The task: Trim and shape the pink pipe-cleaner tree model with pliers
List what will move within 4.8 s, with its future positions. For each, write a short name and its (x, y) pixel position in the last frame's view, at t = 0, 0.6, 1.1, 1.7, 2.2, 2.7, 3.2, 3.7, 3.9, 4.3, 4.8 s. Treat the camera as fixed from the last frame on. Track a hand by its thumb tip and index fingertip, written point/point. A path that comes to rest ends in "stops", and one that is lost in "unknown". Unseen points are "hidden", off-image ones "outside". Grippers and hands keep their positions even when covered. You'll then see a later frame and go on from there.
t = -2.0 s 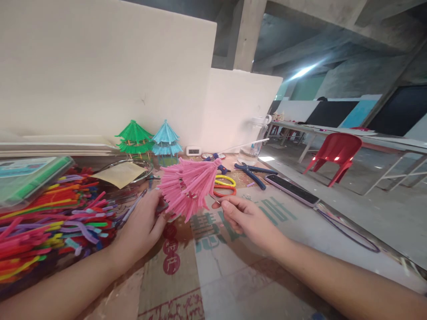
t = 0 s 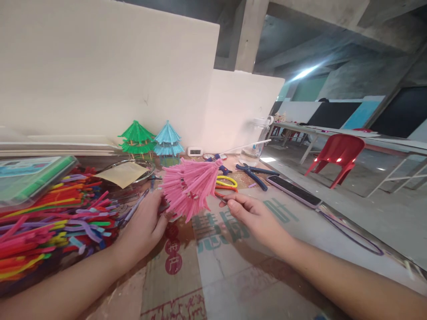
pink pipe-cleaner tree model: (188, 188) (188, 188) (188, 188) (188, 188) (188, 188) (174, 180) (174, 182) (165, 181) (163, 179) (176, 188) (184, 189)
thin metal tweezers: (223, 199) (223, 199) (222, 199) (222, 199) (223, 199) (222, 198) (218, 201) (216, 205) (215, 205) (215, 206) (219, 191)
left hand: (167, 210)/(171, 206) (167, 210)/(171, 205) (168, 210)/(171, 205) (168, 210)/(171, 207) (168, 210)/(171, 206) (167, 198)/(165, 197) (162, 196)/(165, 192) (161, 195)/(161, 185) (159, 195)/(156, 191) (170, 205)/(165, 207) (173, 210)/(174, 193)
right hand: (223, 199)/(223, 212) (224, 200)/(220, 212) (223, 201)/(222, 212) (222, 199)/(221, 212) (224, 198)/(219, 209) (224, 197)/(219, 206) (218, 203)/(216, 212) (214, 209)/(214, 215) (214, 209)/(215, 217) (214, 209)/(213, 215) (217, 192)/(214, 194)

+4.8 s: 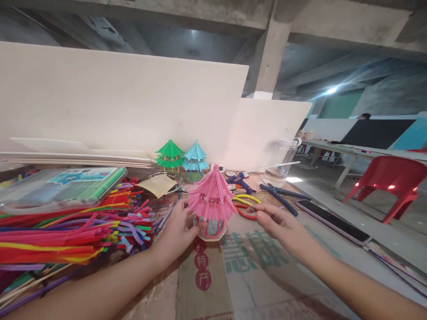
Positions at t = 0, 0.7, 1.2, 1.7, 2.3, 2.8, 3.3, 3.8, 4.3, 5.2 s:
pink pipe-cleaner tree model: (213, 202) (209, 201) stops
thin metal tweezers: (251, 208) (244, 183) (239, 186) (237, 189) (236, 188) (238, 186) (238, 185) (237, 189) stops
right hand: (250, 209)/(244, 211) (251, 190)/(238, 184) (249, 191)/(238, 195) (244, 195)/(233, 195) (244, 194)/(237, 194) (247, 188)/(237, 190) (247, 190)/(238, 188) (244, 194)/(235, 191) (245, 194)/(235, 192) (242, 195)/(232, 193)

